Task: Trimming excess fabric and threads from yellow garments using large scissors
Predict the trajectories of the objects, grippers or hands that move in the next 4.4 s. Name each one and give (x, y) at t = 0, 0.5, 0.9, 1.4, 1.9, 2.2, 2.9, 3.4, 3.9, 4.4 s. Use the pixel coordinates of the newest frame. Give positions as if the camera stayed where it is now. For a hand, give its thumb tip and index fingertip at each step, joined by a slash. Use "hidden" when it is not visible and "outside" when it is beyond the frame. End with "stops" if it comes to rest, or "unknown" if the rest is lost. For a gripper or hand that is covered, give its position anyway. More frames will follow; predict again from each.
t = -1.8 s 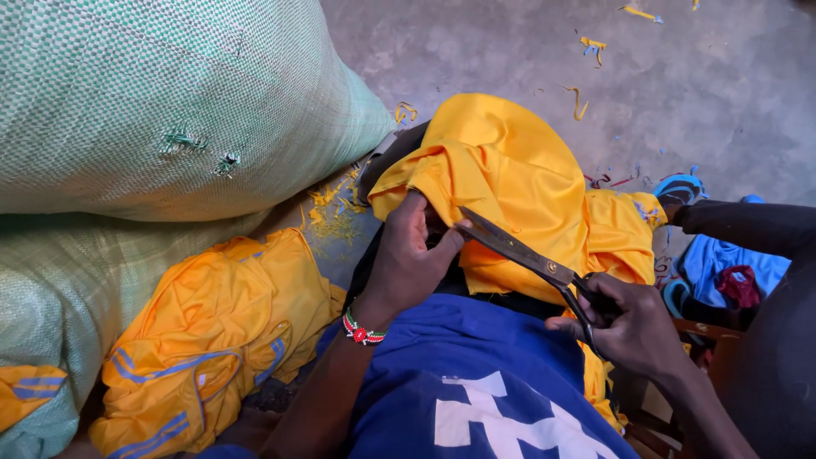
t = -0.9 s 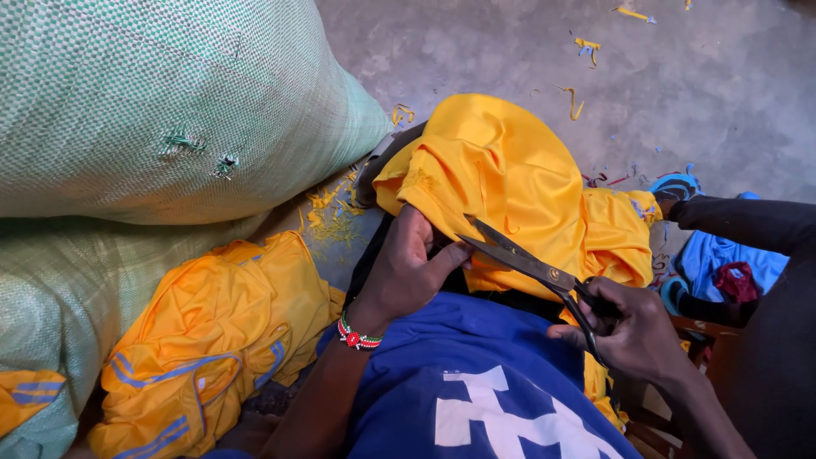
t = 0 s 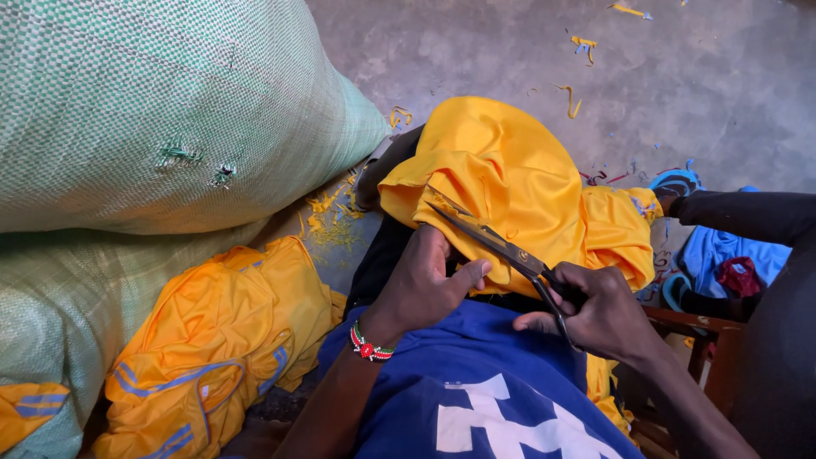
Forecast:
large black-handled scissors: (520, 259) (526, 260) (533, 274) (523, 257) (520, 258) (518, 258) (519, 252) (488, 187) (483, 178) (485, 180)
left hand: (484, 267)/(471, 254) (477, 244)/(467, 209) (477, 253)/(467, 217) (482, 255)/(468, 214) (482, 260)/(468, 226) (481, 263)/(468, 231) (476, 242)/(468, 221) (450, 252)/(431, 240) (446, 191)/(429, 211) (438, 220)/(439, 202)
right hand: (521, 324)/(561, 307) (524, 332)/(563, 303) (531, 342)/(562, 312) (521, 332)/(556, 302) (522, 331)/(561, 305) (522, 329)/(560, 303) (517, 313)/(558, 304) (486, 247)/(516, 245) (486, 236)/(512, 236) (489, 237)/(507, 235)

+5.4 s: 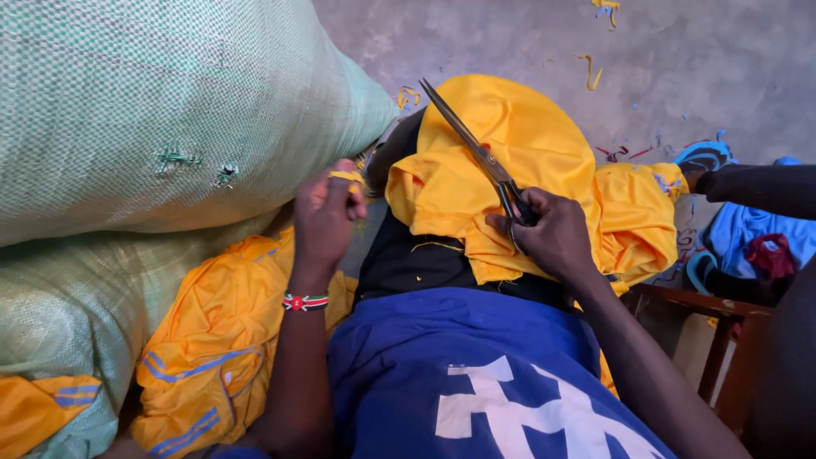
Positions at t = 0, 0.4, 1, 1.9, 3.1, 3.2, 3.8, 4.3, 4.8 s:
large black-handled scissors: (492, 166) (500, 161) (497, 172) (457, 123) (514, 133) (511, 128) (492, 127) stops
yellow jersey: (513, 166) (515, 158) (512, 168) (505, 150) (495, 168) (496, 167) (513, 156) (518, 155) (520, 158)
left hand: (347, 162)/(361, 202) (386, 183)/(376, 158) (440, 235)/(431, 210) (414, 166)/(418, 168) (458, 188)/(465, 179) (444, 191)/(458, 174) (465, 203)/(456, 183) (443, 184)/(445, 188) (429, 197)/(433, 186)
right hand: (498, 224)/(519, 223) (515, 220)/(524, 216) (504, 232)/(525, 230) (452, 185)/(478, 188) (498, 188)/(523, 194) (501, 187)/(517, 191) (474, 191)/(488, 191) stops

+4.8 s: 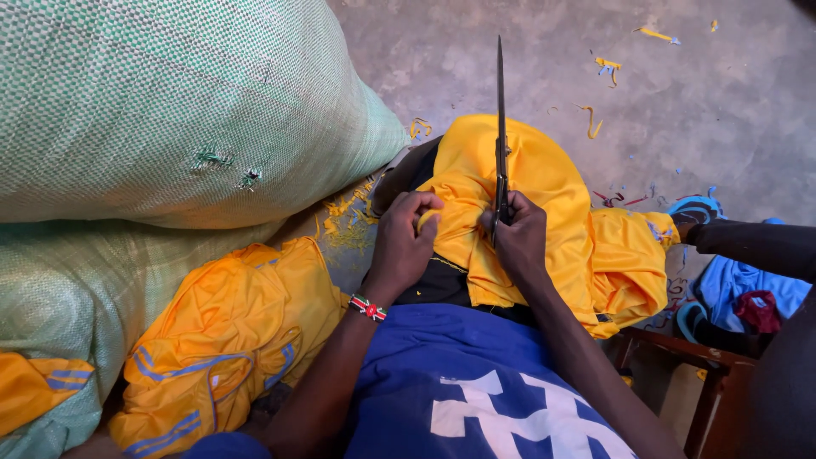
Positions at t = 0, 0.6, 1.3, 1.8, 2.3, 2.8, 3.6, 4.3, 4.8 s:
large black-handled scissors: (501, 156) (501, 154) (501, 152) (523, 223) (525, 239) (542, 234) (554, 245) (543, 249) (537, 247)
yellow jersey: (523, 185) (520, 184) (520, 183) (505, 195) (506, 201) (511, 196) (517, 198) (514, 200) (511, 197)
left hand: (435, 215)/(440, 205) (455, 221)/(452, 216) (429, 200)/(437, 204) (413, 190)/(423, 188) (418, 191)/(427, 191) (441, 210)/(445, 197) (421, 203)/(423, 197) (436, 220)/(440, 221) (419, 207)/(429, 203)
right hand: (480, 214)/(490, 213) (480, 216)/(489, 214) (484, 214)/(492, 213) (544, 278)/(583, 266) (578, 290)/(592, 277) (561, 290)/(606, 292) (589, 299)/(616, 296) (573, 300)/(608, 297) (568, 300)/(605, 294)

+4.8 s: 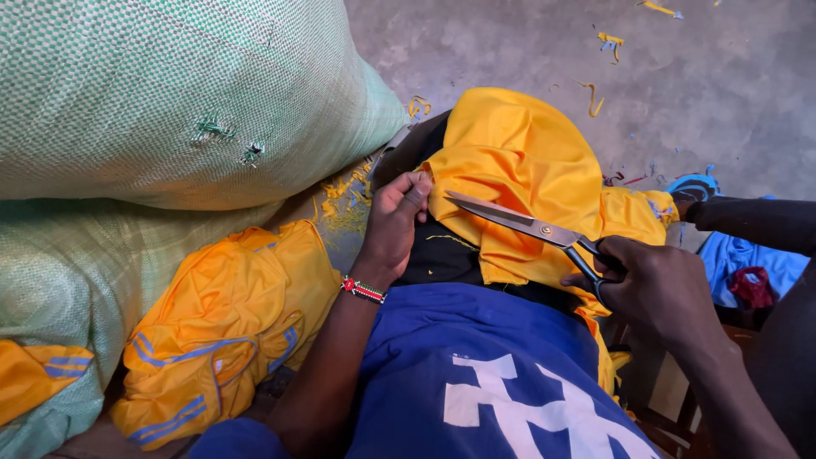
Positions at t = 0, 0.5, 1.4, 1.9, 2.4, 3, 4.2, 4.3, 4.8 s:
large black-handled scissors: (544, 231) (543, 231) (503, 165) (576, 107) (648, 194) (611, 140) (631, 244) (633, 241) (693, 240)
yellow jersey: (520, 179) (521, 179) (504, 188) (514, 181) (536, 193) (544, 186) (505, 189) (501, 187) (507, 197)
left hand: (426, 188)/(436, 184) (427, 185)/(437, 180) (409, 192)/(386, 175) (454, 200)/(456, 192) (492, 212)/(494, 201) (514, 207)/(534, 195) (322, 140)/(331, 119) (315, 174)/(321, 153) (349, 197)/(351, 183)
right hand: (575, 284)/(613, 278) (587, 286)/(612, 272) (514, 225)/(538, 211) (570, 171)/(587, 168) (629, 232)/(647, 242) (606, 188)/(625, 188) (628, 290)/(642, 282) (626, 292)/(641, 282) (664, 294)/(686, 288)

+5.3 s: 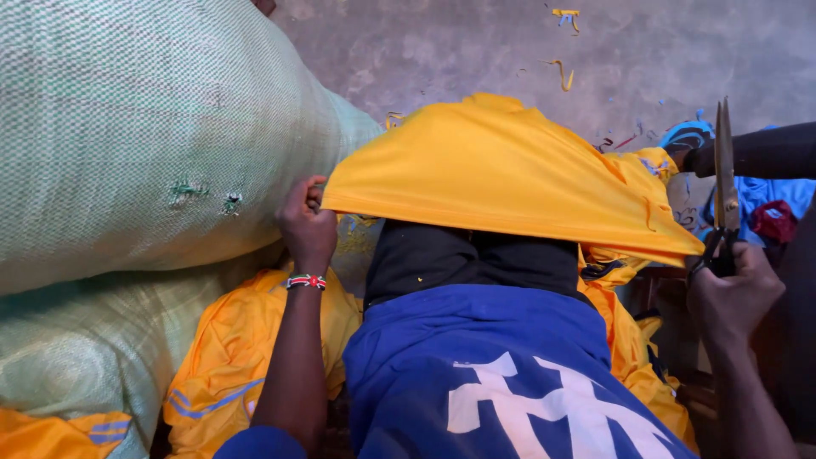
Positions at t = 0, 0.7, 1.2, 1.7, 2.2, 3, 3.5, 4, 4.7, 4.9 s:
large black-handled scissors: (727, 201) (668, 221) (706, 221) (705, 227) (581, 155) (541, 165) (636, 149) (613, 148) (513, 134) (494, 141)
yellow jersey: (491, 172) (489, 178) (487, 184) (529, 179) (519, 166) (534, 155) (540, 160) (537, 163) (500, 177) (489, 177)
left hand: (330, 205)/(326, 181) (350, 215)/(364, 209) (321, 202)/(312, 208) (574, 330)/(542, 305) (446, 190)/(447, 194) (384, 136)/(385, 152) (398, 139)/(404, 142) (430, 132)/(428, 124) (448, 200)/(433, 178) (446, 200)/(441, 187)
right hand: (702, 256)/(721, 256) (655, 269)/(666, 268) (686, 272)/(701, 268) (682, 280)/(702, 276) (581, 219)/(587, 206) (550, 223)/(572, 206) (604, 195)/(619, 192) (592, 193)/(605, 193) (532, 191)/(537, 181) (518, 194)/(521, 182)

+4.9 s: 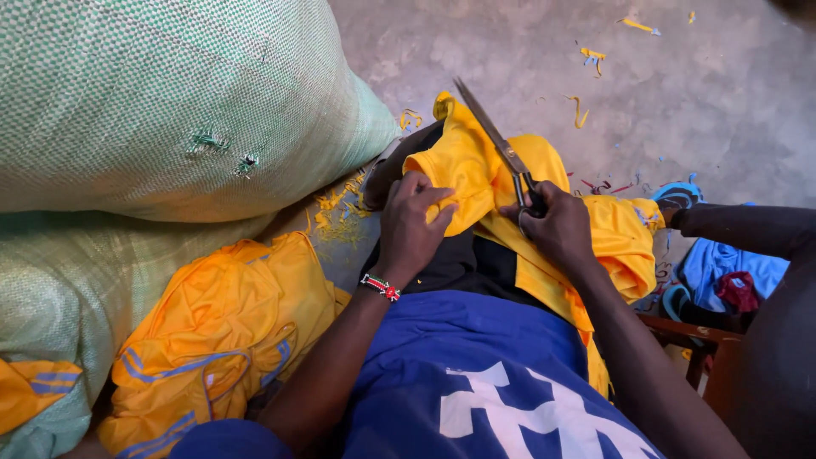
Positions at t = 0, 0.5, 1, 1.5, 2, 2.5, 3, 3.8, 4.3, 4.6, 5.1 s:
large black-handled scissors: (511, 159) (491, 170) (535, 238) (540, 256) (508, 238) (515, 232) (546, 244) (541, 247) (542, 247) (535, 248) (530, 243)
left hand: (453, 206)/(452, 192) (439, 206)/(446, 207) (434, 210)/(434, 203) (441, 211)/(442, 205) (443, 222)/(446, 215) (434, 216)/(437, 207) (443, 226)/(446, 218) (441, 209)/(444, 207) stops
right hand: (523, 217)/(529, 206) (506, 220)/(514, 209) (541, 292)/(584, 288) (556, 316)/(599, 304) (522, 292)/(563, 278) (525, 281)/(564, 278) (562, 297)/(605, 295) (562, 303)/(610, 299) (573, 305)/(614, 297) (563, 303)/(600, 294) (559, 296)/(590, 283)

